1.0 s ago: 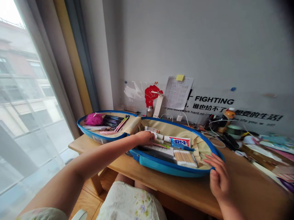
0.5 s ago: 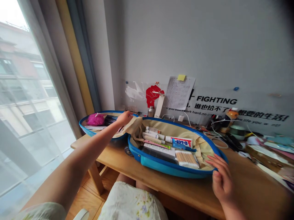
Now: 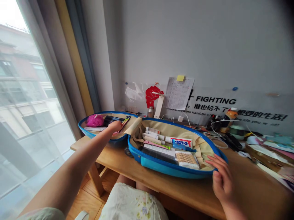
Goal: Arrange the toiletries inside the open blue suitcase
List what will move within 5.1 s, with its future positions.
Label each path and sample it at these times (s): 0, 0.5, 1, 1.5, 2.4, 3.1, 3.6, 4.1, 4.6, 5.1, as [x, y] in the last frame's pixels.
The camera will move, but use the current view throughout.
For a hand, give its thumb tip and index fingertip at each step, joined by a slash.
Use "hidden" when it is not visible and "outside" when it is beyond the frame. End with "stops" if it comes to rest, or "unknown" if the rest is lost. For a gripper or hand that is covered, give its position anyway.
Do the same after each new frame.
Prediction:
pink and green packaged toothbrush: [124, 125] [124, 126] [123, 128] [136, 115] [159, 148] [157, 150] stops
pink and green packaged toothbrush: [121, 125] [121, 125] [121, 125] [121, 125] [121, 125] [122, 125] [122, 125] [122, 125] [158, 138] [158, 146]
left hand: [122, 128]/[121, 128] [123, 129]/[123, 127] [124, 130]/[121, 132] [136, 119]/[134, 116] [151, 149]/[153, 144] [142, 122]/[142, 120] [119, 131]/[117, 131] [122, 127]/[119, 129] [149, 138]/[149, 136] [151, 146]/[151, 144]

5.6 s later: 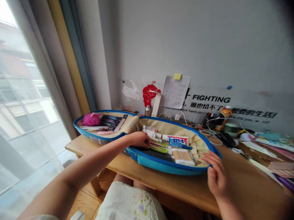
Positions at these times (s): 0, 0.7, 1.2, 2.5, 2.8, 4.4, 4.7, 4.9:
pink oval sponge: [105, 132] [105, 132] [105, 132] [108, 132] [110, 122] [149, 147] stops
left hand: [148, 148]/[148, 145] [147, 144]/[148, 144] [148, 146]/[150, 146] [105, 138]/[111, 131] [110, 118]/[110, 116] [151, 143]/[151, 143] [123, 113]/[123, 114] [103, 112]/[99, 108]

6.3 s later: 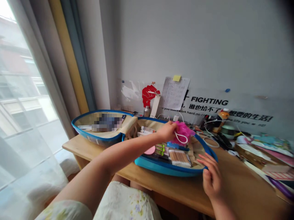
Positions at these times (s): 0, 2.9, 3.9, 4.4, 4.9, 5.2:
magenta mesh bath pouf: [182, 132] [185, 141] stops
left hand: [170, 131]/[173, 129] [113, 133]/[108, 132] [161, 125]/[162, 125] [163, 138]/[165, 137] [165, 142]/[166, 143] [162, 144]/[164, 144]

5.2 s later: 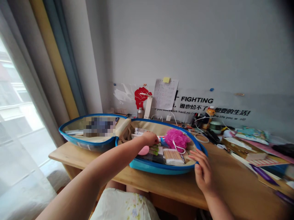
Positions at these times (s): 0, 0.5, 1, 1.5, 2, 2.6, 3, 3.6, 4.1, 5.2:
left hand: [156, 144]/[158, 144] [156, 141]/[156, 142] [154, 129]/[157, 133] [157, 134]/[159, 133] [159, 137]/[160, 139] [160, 145]/[160, 145] [158, 144]/[159, 144] [154, 131]/[157, 131] [155, 137]/[157, 129] [158, 144]/[161, 144]

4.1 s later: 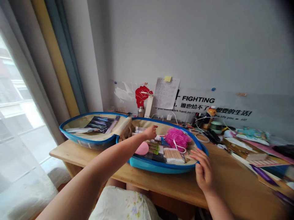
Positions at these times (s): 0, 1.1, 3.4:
white wipes packet: [78, 130] [78, 130] [113, 113]
left hand: [156, 136]/[157, 128] [159, 143]/[161, 143] [108, 114]/[115, 109]

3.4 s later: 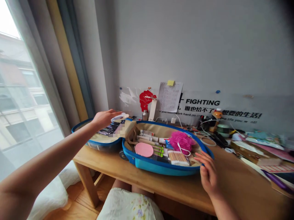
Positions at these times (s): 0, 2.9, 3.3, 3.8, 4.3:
white wipes packet: [119, 117] [163, 143] stops
dark toothbrush multipack: [110, 129] [111, 121] [139, 129] [145, 139] [145, 139]
left hand: [114, 119]/[120, 113] [106, 119]/[105, 115] [132, 126]/[135, 121] [144, 139]/[144, 133] [149, 144]/[150, 136]

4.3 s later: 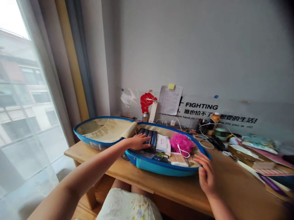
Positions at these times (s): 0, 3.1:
dark toothbrush multipack: [146, 140] [184, 122]
left hand: [150, 145]/[150, 137] [115, 146]/[119, 138]
right hand: [200, 167]/[193, 160] [187, 115]/[185, 112]

